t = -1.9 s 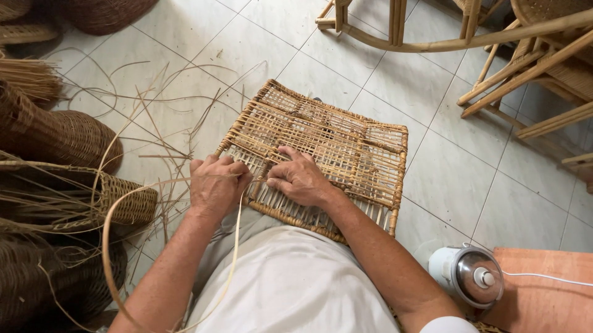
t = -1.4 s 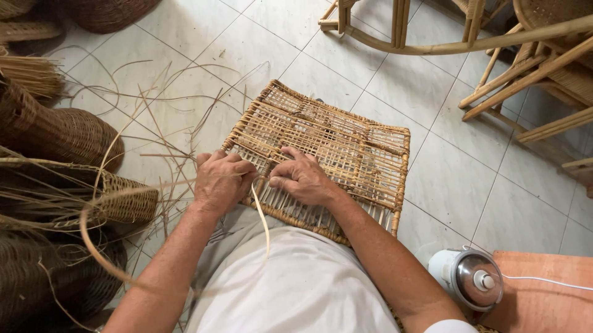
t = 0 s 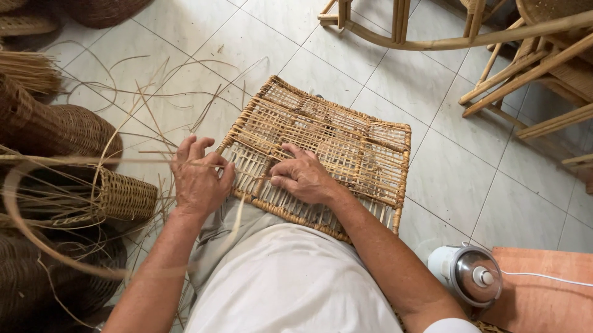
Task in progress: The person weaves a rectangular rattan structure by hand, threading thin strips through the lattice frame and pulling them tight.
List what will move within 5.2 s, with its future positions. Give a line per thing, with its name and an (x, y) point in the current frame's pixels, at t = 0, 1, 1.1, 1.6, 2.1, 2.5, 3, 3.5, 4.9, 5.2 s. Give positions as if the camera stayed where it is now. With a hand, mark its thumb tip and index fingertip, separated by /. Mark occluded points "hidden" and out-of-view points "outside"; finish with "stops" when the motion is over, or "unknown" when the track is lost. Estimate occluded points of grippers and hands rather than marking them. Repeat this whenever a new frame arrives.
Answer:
long thin rattan strip: (11, 199) (18, 186) (23, 173) (98, 196) (70, 225) (24, 129) (65, 184) (63, 213) hidden (140, 199)
left hand: (230, 167)/(223, 168) (240, 168)/(234, 171) (241, 168)/(234, 172) (256, 172)/(248, 174) (251, 174)/(245, 174) (246, 174)/(240, 173) (248, 172)/(241, 173) (252, 171)/(243, 172) unknown
right hand: (270, 182)/(271, 183) (268, 182)/(270, 186) (269, 182)/(271, 186) (268, 188)/(268, 187) (270, 185)/(271, 184) (275, 170)/(276, 173) (269, 185)/(272, 185) (268, 190)/(271, 188) (272, 173)/(276, 176) (266, 177)/(273, 178)

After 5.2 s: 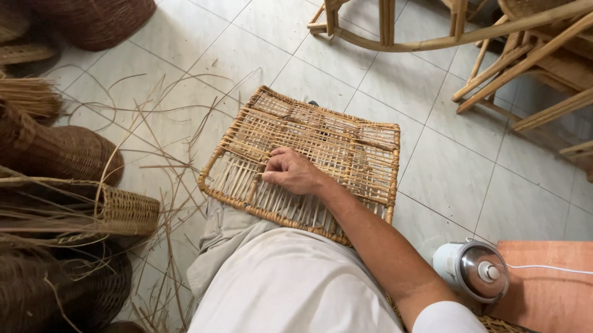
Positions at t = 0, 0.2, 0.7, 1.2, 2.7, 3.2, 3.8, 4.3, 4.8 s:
long thin rattan strip: (139, 207) (255, 220) (249, 238) (252, 236) (268, 184) (275, 187) (276, 189) (269, 178) (258, 160)
left hand: (94, 254)/(112, 219) (197, 206)/(197, 170) (257, 183)/(255, 181) (259, 180)/(258, 179) (274, 202)/(275, 198) (271, 205)/(273, 199) (272, 201)/(276, 194) (262, 201)/(269, 194) (228, 161)/(229, 157)
right hand: (263, 182)/(269, 183) (264, 183)/(269, 183) (270, 177)/(268, 176) (295, 189)/(295, 188) (264, 172)/(268, 173) (279, 179)/(283, 180) (275, 174)/(280, 176) (278, 172)/(276, 173) (295, 156)/(289, 156)

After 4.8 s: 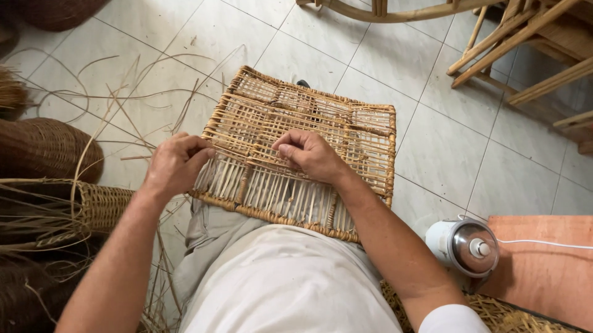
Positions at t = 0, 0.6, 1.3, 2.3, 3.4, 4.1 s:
rectangular woven rattan panel: (298, 153) (292, 151) (295, 154) (335, 127) (337, 168) (462, 205)
long thin rattan strip: (243, 153) (215, 157) (223, 154) (267, 136) hidden (309, 295)
left hand: (211, 155)/(211, 150) (205, 152)/(200, 148) (211, 149)/(203, 147) (228, 107)/(246, 110) (281, 78)/(254, 56) (301, 281)/(276, 275)
right hand: (282, 148)/(276, 148) (371, 161)/(384, 139) (377, 165)/(385, 148) (385, 133)/(420, 45) (304, 117)/(299, 65) (380, 286)/(343, 218)

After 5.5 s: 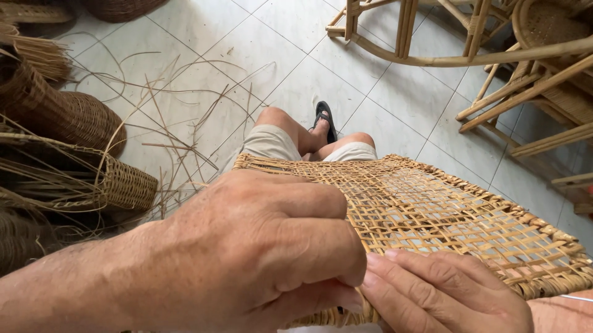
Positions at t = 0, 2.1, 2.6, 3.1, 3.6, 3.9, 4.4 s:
rectangular woven rattan panel: (408, 217) (419, 195) (447, 198) (476, 200) (405, 212) (389, 197) (390, 196)
long thin rattan strip: (363, 296) (217, 229) (179, 187) (397, 242) (305, 172) (263, 135) (337, 147)
left hand: (357, 290)/(343, 283) outside (392, 293)/outside (417, 213)/(377, 214) (266, 110)/(268, 102) outside/(141, 6) outside
right hand: (386, 309)/(369, 280) (387, 233)/(365, 214) (384, 235)/(366, 210) (363, 266)/(361, 211) (337, 293)/(350, 233) (333, 289)/(345, 229) (342, 281)/(346, 224)

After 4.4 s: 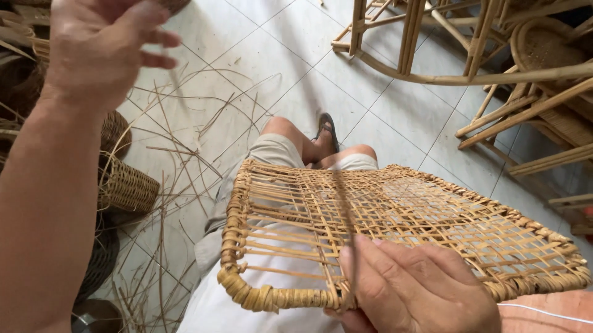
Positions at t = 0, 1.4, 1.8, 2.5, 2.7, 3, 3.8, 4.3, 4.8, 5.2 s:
rectangular woven rattan panel: (389, 227) (432, 235) (432, 238) (462, 234) (450, 237) (419, 222) (414, 226) (449, 207) (387, 143) (391, 136)
long thin rattan strip: (338, 176) (436, 53) (432, 75) (380, 85) (310, 101) (550, 252) (542, 240) (509, 252) outside outside
left hand: (160, 2)/(163, 5) (438, 107)/(480, 25) (455, 97)/(496, 26) (390, 179)/(411, 165) (366, 189)/(383, 178) (352, 322)/(364, 271) (373, 332)/(396, 322) (379, 214)/(383, 193) (399, 4)/outside outside
right hand: (339, 311)/(345, 252) (350, 324)/(359, 260) (352, 312)/(360, 259) (353, 281)/(351, 198) (356, 300)/(381, 227) (343, 310)/(372, 248) (351, 290)/(368, 245) (364, 258)/(386, 195) (372, 95)/(395, 87) (382, 61)/(400, 67)

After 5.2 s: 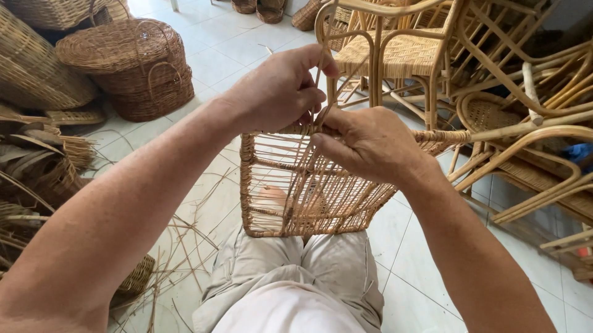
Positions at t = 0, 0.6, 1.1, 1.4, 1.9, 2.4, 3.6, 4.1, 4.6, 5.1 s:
long thin rattan strip: (321, 65) (321, 64) (323, 66) (324, 60) (333, 67) (332, 65) (273, 186) (300, 163) (297, 164) (292, 149)
left hand: (319, 96)/(333, 82) (321, 85)/(333, 77) (322, 110)/(328, 101) (323, 115)/(326, 105) (306, 106)/(314, 86) (314, 138)/(304, 141) (258, 219)/(249, 179) (295, 178)/(300, 190) (297, 186)/(300, 192) (280, 178)/(272, 195)
right hand: (317, 138)/(333, 140) (316, 134)/(325, 139) (318, 134)/(327, 129) (319, 135)/(331, 126) (320, 127)/(311, 126) (319, 134)/(312, 126) (313, 127)/(311, 127) (320, 130)/(310, 127) (309, 120)/(303, 124) (308, 117)/(306, 112)

